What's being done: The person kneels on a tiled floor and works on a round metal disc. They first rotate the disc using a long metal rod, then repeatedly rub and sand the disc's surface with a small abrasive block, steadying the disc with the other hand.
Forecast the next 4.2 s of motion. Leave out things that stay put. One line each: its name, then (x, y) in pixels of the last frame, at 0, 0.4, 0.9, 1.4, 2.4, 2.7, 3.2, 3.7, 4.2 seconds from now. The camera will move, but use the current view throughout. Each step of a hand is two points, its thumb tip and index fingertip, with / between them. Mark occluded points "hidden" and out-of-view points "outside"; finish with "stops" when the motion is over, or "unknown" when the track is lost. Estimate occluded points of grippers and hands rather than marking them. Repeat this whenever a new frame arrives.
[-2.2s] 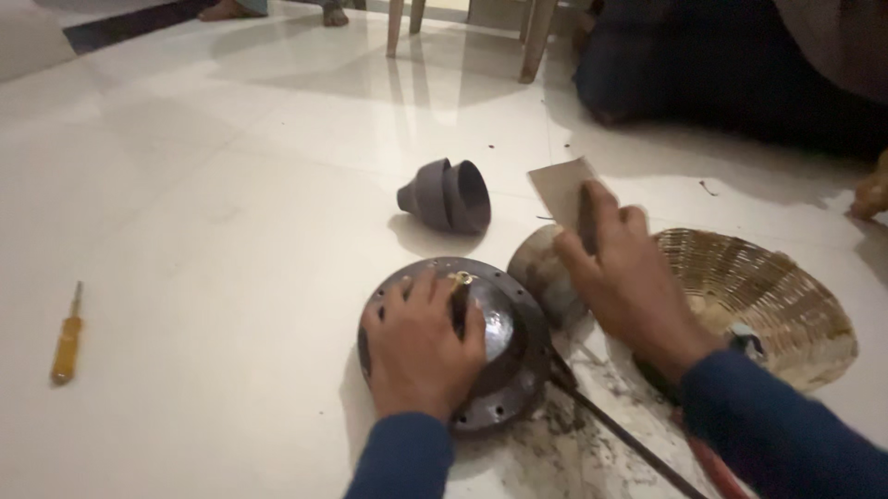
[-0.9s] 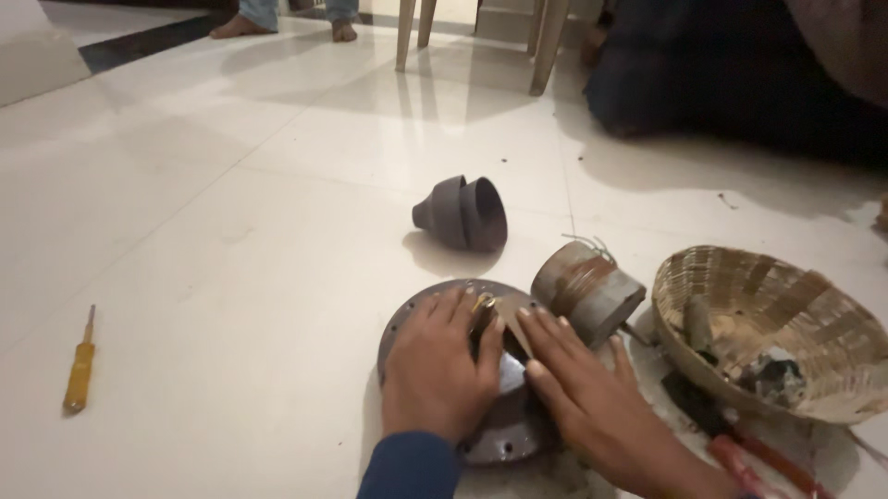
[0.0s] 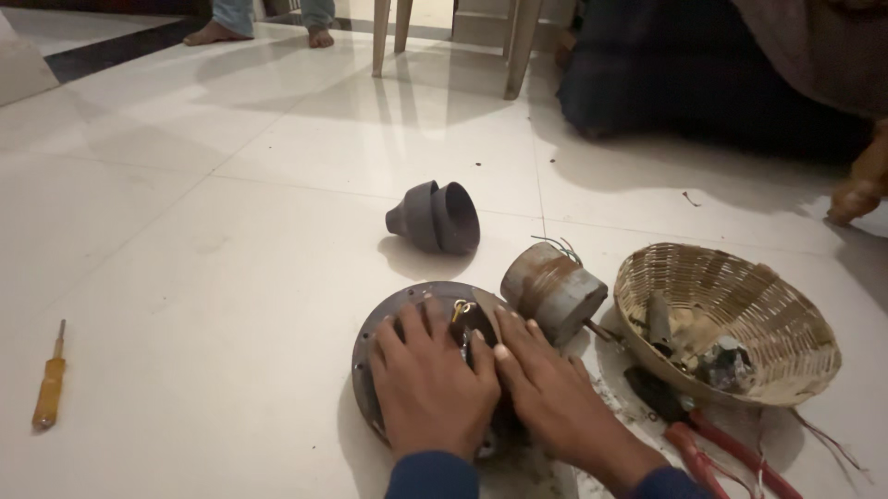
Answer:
round dark metal disc (fan motor housing): (444, 374) (446, 372) (432, 385) (404, 407) (412, 374) (406, 380) (411, 385) (412, 390) (414, 380)
small brown abrasive piece: (491, 309) (468, 297) (442, 299) (402, 309) (411, 285) (437, 305) (441, 302) stops
left hand: (474, 334)/(427, 303) (463, 332)/(413, 314) (454, 325)/(421, 332) (420, 344)/(371, 337) (435, 322)/(414, 305) (430, 327)/(407, 308) (432, 329)/(400, 311) (433, 331)/(402, 309) (429, 322)/(400, 314)
right hand: (505, 357)/(504, 312) (483, 329)/(477, 293) (466, 329)/(452, 297) (427, 338)/(425, 308) (450, 303)/(445, 317) (459, 324)/(457, 303) (464, 329)/(462, 300) (460, 330)/(463, 298) (460, 319)/(459, 305)

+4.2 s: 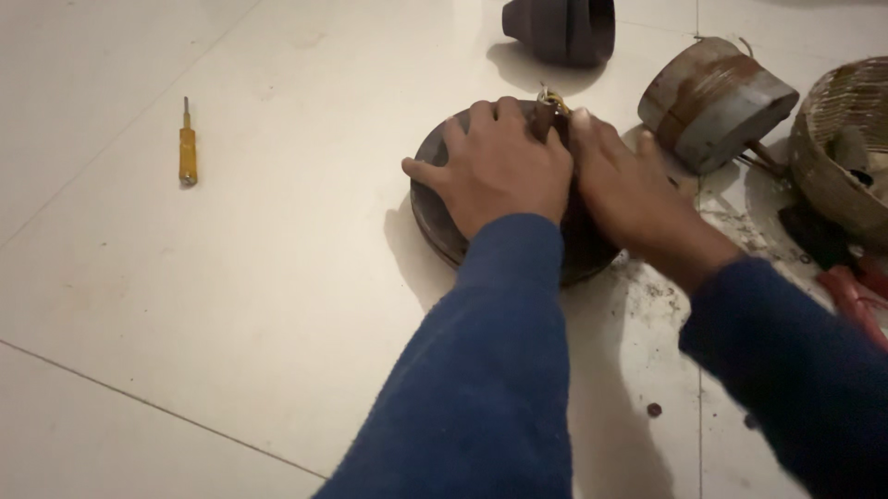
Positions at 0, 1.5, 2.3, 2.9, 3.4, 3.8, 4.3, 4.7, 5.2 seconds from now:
round dark metal disc (fan motor housing): (516, 194) (524, 197) (533, 195) (535, 199) (532, 205) (533, 205) (530, 196) (528, 196) (528, 187)
small brown abrasive piece: (563, 111) (594, 145) (607, 142) (602, 205) (597, 169) (593, 209) (601, 169) (612, 161) (604, 131)
left hand: (545, 129)/(509, 121) (548, 136)/(496, 103) (566, 133)/(529, 113) (565, 141)/(537, 103) (563, 148)/(533, 112) (560, 150)/(534, 110) (560, 134)/(529, 96) (567, 137)/(527, 108) (567, 134)/(532, 107)
right hand: (586, 124)/(574, 123) (599, 185)/(606, 150) (605, 189)/(618, 140) (602, 267)/(620, 194) (603, 233)/(614, 181) (598, 265)/(612, 209) (602, 214)/(613, 170) (602, 199)/(611, 156) (622, 182)/(620, 151)

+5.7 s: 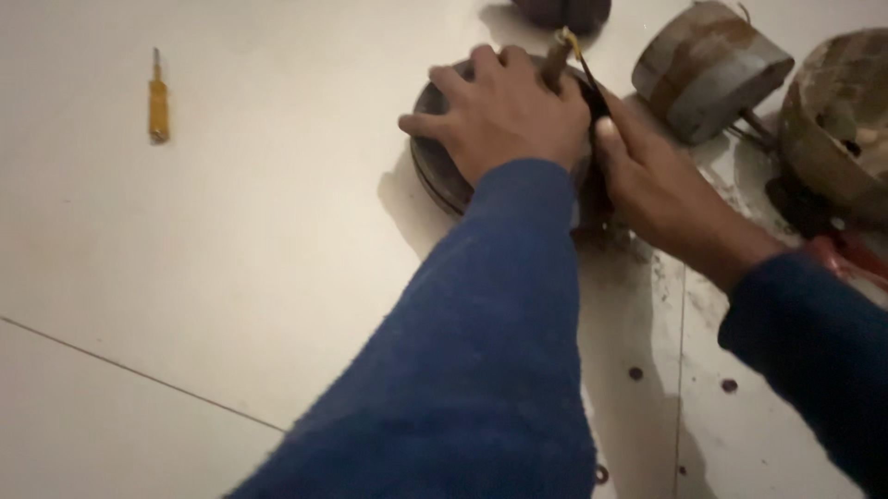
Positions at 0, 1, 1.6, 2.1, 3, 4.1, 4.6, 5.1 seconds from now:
small brown abrasive piece: (594, 86) (577, 80) (568, 87) (575, 92) (583, 103) (565, 86) (587, 110) (579, 102)
left hand: (561, 77)/(504, 56) (564, 82)/(499, 68) (575, 178)/(521, 76) (577, 183)/(506, 73) (558, 190)/(500, 79) (534, 171)/(486, 82) (539, 177)/(492, 79) (568, 192)/(487, 85)
right hand: (602, 130)/(592, 90) (594, 125)/(586, 82) (585, 117)/(582, 90) (578, 140)/(590, 106) (561, 164)/(602, 122) (541, 168)/(549, 112) (571, 161)/(607, 128) (576, 143)/(602, 123)

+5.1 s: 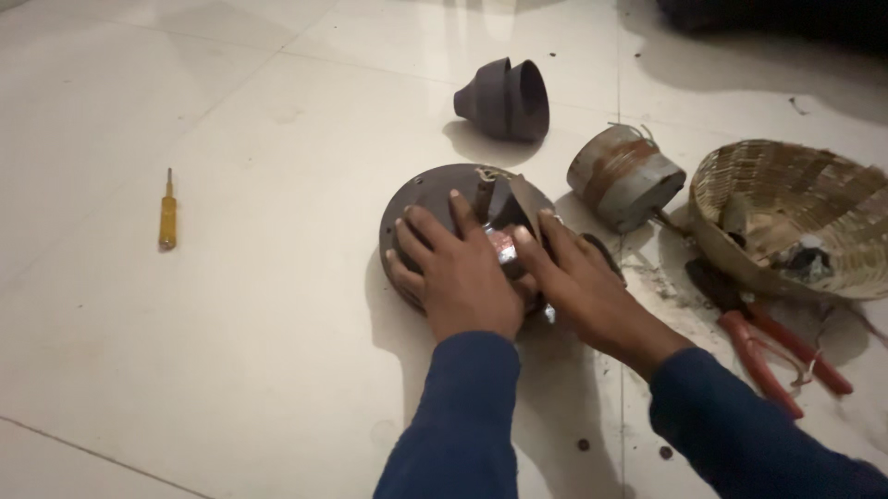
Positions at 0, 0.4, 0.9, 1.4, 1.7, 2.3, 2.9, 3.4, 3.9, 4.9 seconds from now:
round dark metal disc (fan motor housing): (470, 245) (467, 247) (464, 244) (471, 240) (478, 240) (467, 235) (464, 233) (465, 228) stops
small brown abrasive piece: (527, 202) (512, 188) (513, 188) (521, 184) (534, 225) (524, 201) (517, 202) (517, 215) (522, 224) (531, 187)
left hand: (525, 278)/(449, 193) (528, 295)/(451, 199) (528, 316)/(439, 191) (522, 294)/(445, 190) (511, 256)/(445, 190) (511, 282)/(438, 186) (495, 275)/(433, 191) (509, 272)/(431, 187) (510, 258)/(435, 184) (504, 259)/(438, 183)
right hand: (525, 240)/(551, 216) (513, 221)/(532, 197) (508, 224)/(530, 193) (516, 225)/(544, 196) (519, 259)/(554, 231) (526, 236)/(541, 210) (530, 219)/(533, 218) (529, 234)/(539, 223) (521, 250)/(542, 227) (516, 234)/(518, 204)

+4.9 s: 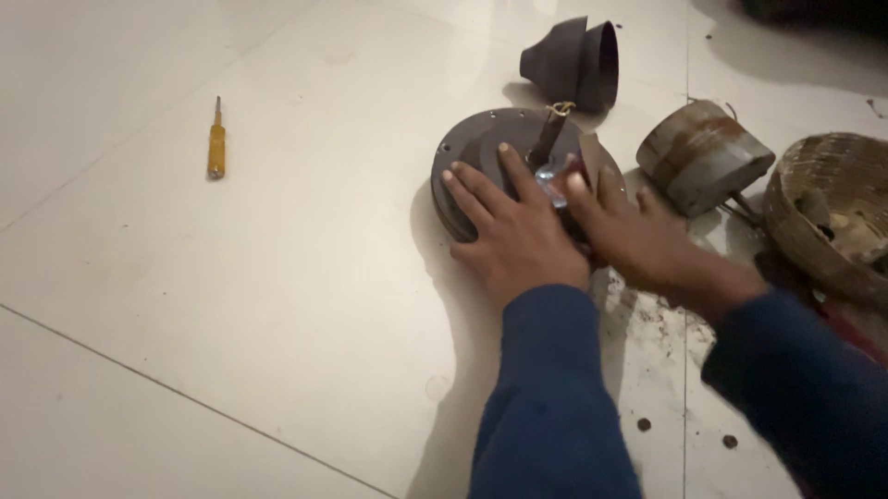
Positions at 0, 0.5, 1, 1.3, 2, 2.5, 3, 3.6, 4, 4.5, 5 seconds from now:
small brown abrasive piece: (592, 159) (590, 176) (590, 193) (608, 204) (607, 218) (603, 209) (587, 238) (589, 230) (580, 243) (598, 197) (594, 189)
left hand: (557, 231)/(500, 143) (573, 239)/(499, 143) (567, 251)/(512, 145) (584, 156)/(514, 138) (566, 147)/(545, 121) (566, 145)/(542, 117) (561, 148)/(541, 134) (558, 141)/(539, 137) (557, 142)/(537, 133) (553, 141)/(531, 130) (546, 141)/(521, 128)
right hand: (574, 206)/(571, 177) (588, 214)/(609, 177) (578, 242)/(604, 211) (581, 224)/(605, 201) (598, 249)/(622, 220) (590, 246)/(602, 210) (586, 257)/(595, 223) (580, 259)/(595, 215) (563, 264)/(589, 216) (582, 247)/(588, 213) (587, 234)/(590, 233)

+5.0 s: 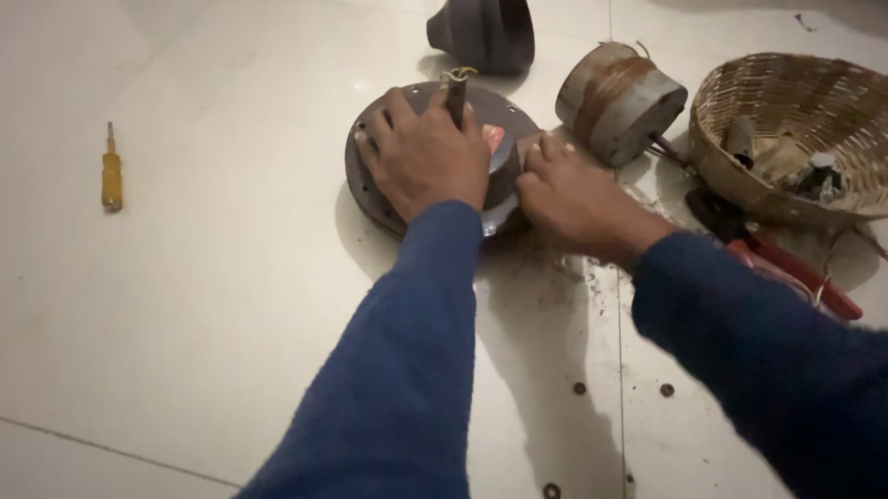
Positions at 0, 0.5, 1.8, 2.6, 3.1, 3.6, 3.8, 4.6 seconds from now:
small brown abrasive piece: (529, 151) (524, 170) stops
left hand: (467, 110)/(441, 100) (463, 114)/(440, 105) (459, 114)/(436, 102) (460, 117)/(429, 103) stops
right hand: (527, 200)/(534, 197) (526, 206)/(525, 177) (525, 243)/(523, 169) (525, 254)/(528, 158) (523, 254)/(522, 157) (520, 256)/(521, 160) (518, 252)/(519, 155) (524, 258)/(518, 159)

